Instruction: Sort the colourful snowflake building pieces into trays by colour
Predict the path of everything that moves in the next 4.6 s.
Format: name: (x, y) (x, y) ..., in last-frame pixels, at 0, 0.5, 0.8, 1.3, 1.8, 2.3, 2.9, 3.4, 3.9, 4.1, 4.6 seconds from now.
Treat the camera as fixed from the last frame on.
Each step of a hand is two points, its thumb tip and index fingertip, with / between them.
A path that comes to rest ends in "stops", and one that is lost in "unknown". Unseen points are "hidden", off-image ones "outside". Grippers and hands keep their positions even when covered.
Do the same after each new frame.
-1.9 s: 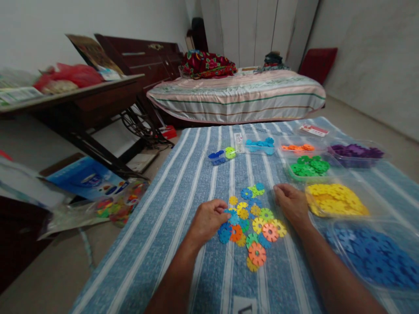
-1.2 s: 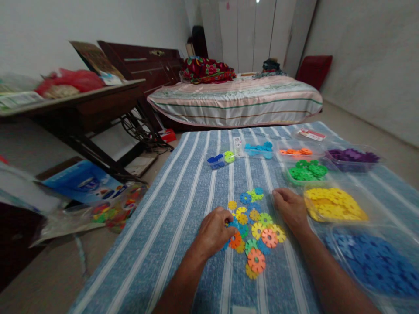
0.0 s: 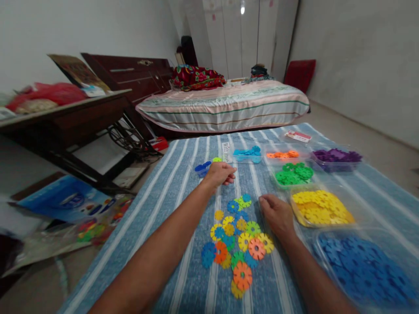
left hand: (236, 170)/(233, 173) (210, 249)/(208, 250) (209, 271)/(210, 265) (210, 269)/(205, 272) (218, 237)/(221, 232) (217, 238)/(217, 235) (217, 237)/(216, 238) (222, 225)/(218, 224) (241, 148)/(240, 151) (242, 172)/(240, 174) (228, 231)/(228, 233)

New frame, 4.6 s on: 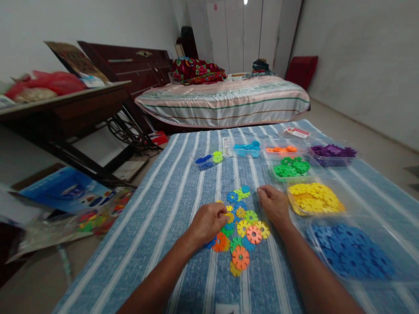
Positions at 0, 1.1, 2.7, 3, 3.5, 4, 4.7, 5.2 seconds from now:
yellow snowflake piece: (216, 219) (216, 219) (216, 219) (217, 219) (218, 219) (217, 220) (274, 195) hidden
left hand: (227, 218)/(227, 221) (240, 216)/(243, 211) (287, 180)/(284, 182) (238, 204)/(237, 207) (214, 221)/(214, 225) (217, 225)/(214, 224) (273, 195)/(269, 193) (250, 227)/(248, 228)

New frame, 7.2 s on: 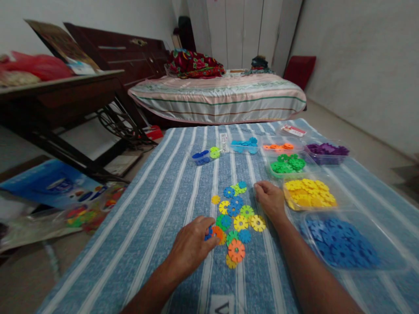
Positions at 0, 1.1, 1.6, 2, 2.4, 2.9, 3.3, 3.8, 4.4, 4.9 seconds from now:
orange snowflake piece: (217, 234) (242, 181) hidden hidden hidden hidden hidden hidden hidden hidden
orange snowflake piece: (236, 250) (236, 250) (236, 250) (236, 250) (237, 251) (237, 222) (274, 136) hidden hidden hidden
left hand: (214, 238)/(217, 233) (247, 174)/(238, 178) (256, 161)/(254, 163) (230, 235)/(226, 239) (238, 258)/(235, 251) (238, 216)/(233, 220) (266, 140)/(264, 139) (230, 181)/(228, 183) (218, 205)/(217, 200) (216, 202)/(215, 202)

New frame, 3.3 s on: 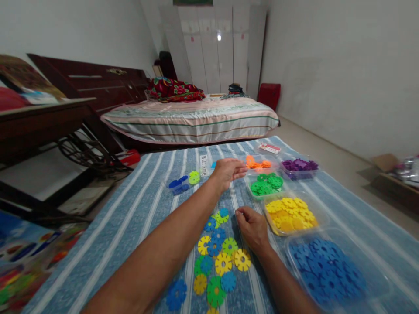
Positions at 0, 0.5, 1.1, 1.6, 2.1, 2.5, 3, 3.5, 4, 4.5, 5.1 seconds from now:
small dark yellow snowflake piece: (195, 239) (195, 239) (195, 239) (195, 238) (194, 271) hidden hidden hidden hidden hidden hidden
left hand: (244, 166)/(242, 165) (211, 215)/(209, 217) (199, 247)/(198, 239) (196, 242)/(196, 242) (196, 272)/(192, 271) (199, 300)/(202, 293) (203, 277)/(196, 281) (259, 210)/(256, 210) (214, 266)/(216, 272) (219, 270)/(223, 269) (224, 273)/(225, 263)

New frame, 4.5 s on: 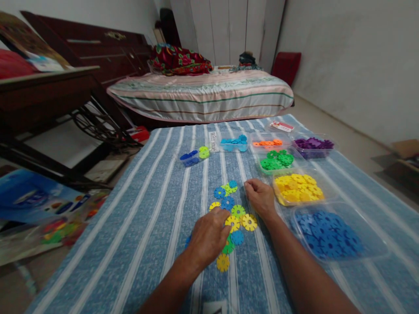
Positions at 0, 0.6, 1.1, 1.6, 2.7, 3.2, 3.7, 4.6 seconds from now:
yellow snowflake piece: (249, 222) (249, 222) (249, 222) (249, 222) (250, 221) (247, 210) (297, 179) hidden
left hand: (226, 226)/(230, 226) (231, 229)/(231, 222) (235, 216)/(235, 219) (268, 185)/(271, 185) (247, 226)/(245, 224) (250, 217)/(241, 217) (263, 199)/(263, 201) (223, 270)/(221, 269)

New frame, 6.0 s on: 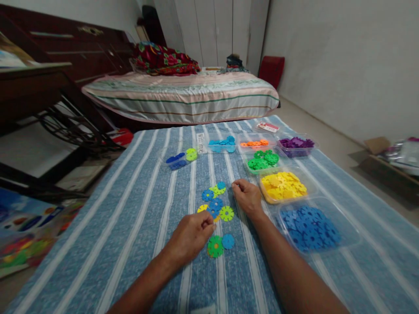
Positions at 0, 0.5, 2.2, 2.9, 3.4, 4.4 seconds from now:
small dark yellow snowflake piece: hidden hidden (239, 210) (245, 187) hidden hidden
left hand: (215, 226)/(212, 234) (215, 252)/(212, 253) (243, 211)/(246, 209) (244, 189)/(251, 180) (233, 188)/(239, 187) (203, 218)/(206, 211)

